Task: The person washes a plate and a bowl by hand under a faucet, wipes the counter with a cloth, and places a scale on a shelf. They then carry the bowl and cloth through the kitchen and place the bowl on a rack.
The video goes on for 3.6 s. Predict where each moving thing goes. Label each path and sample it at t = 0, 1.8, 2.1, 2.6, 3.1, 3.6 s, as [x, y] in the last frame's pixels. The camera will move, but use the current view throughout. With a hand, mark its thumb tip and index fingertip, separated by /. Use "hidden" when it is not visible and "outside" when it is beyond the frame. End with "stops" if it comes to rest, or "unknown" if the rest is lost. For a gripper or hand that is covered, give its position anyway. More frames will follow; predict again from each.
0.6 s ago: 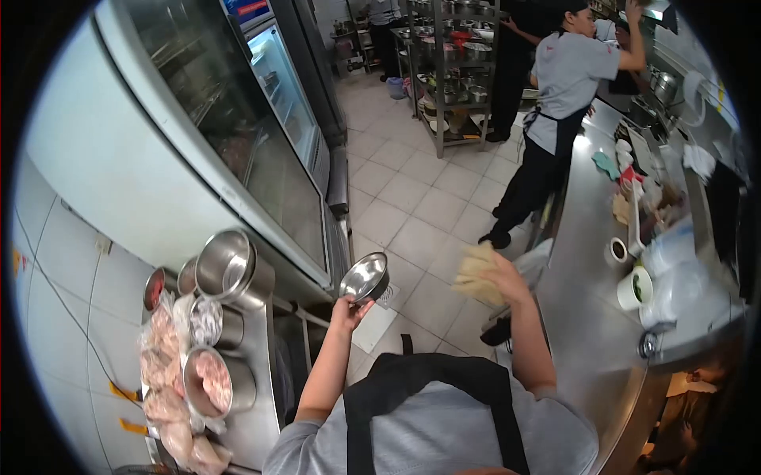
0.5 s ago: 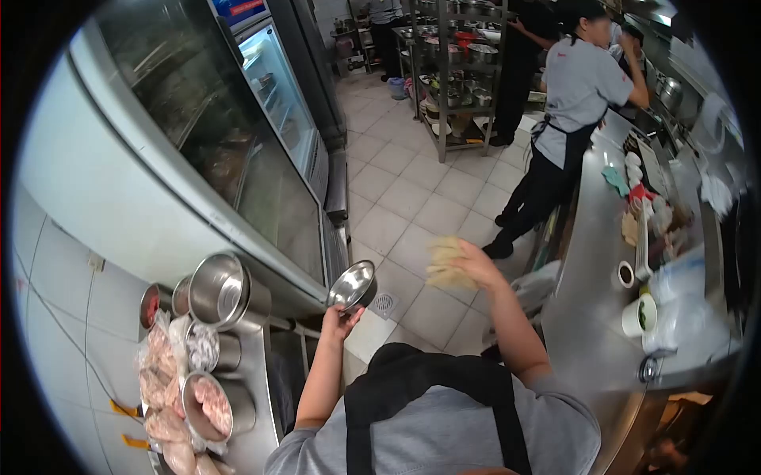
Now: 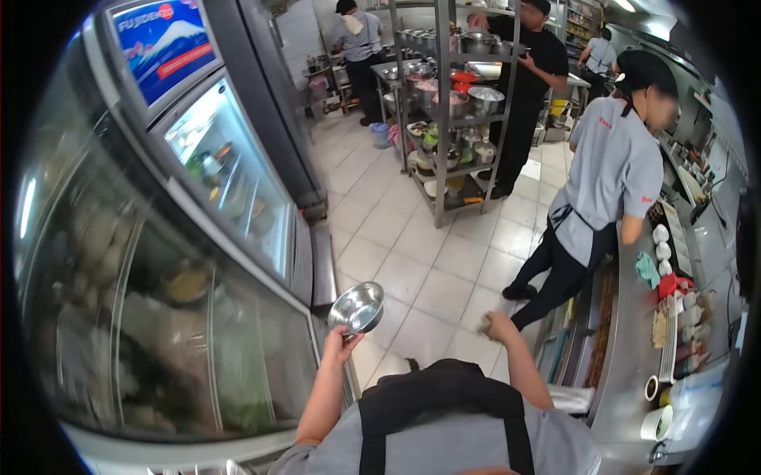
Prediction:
yellowish cloth: [485, 325] [433, 191] [373, 185] [324, 198] [347, 255] hidden
left hand: [345, 325]/[350, 323] outside outside outside [431, 115]/[442, 115] [458, 303]/[471, 319]
right hand: [488, 329]/[488, 321] [430, 195]/[434, 198] [371, 181]/[373, 185] [328, 198]/[330, 198] [343, 257]/[352, 261] [332, 315]/[338, 316]

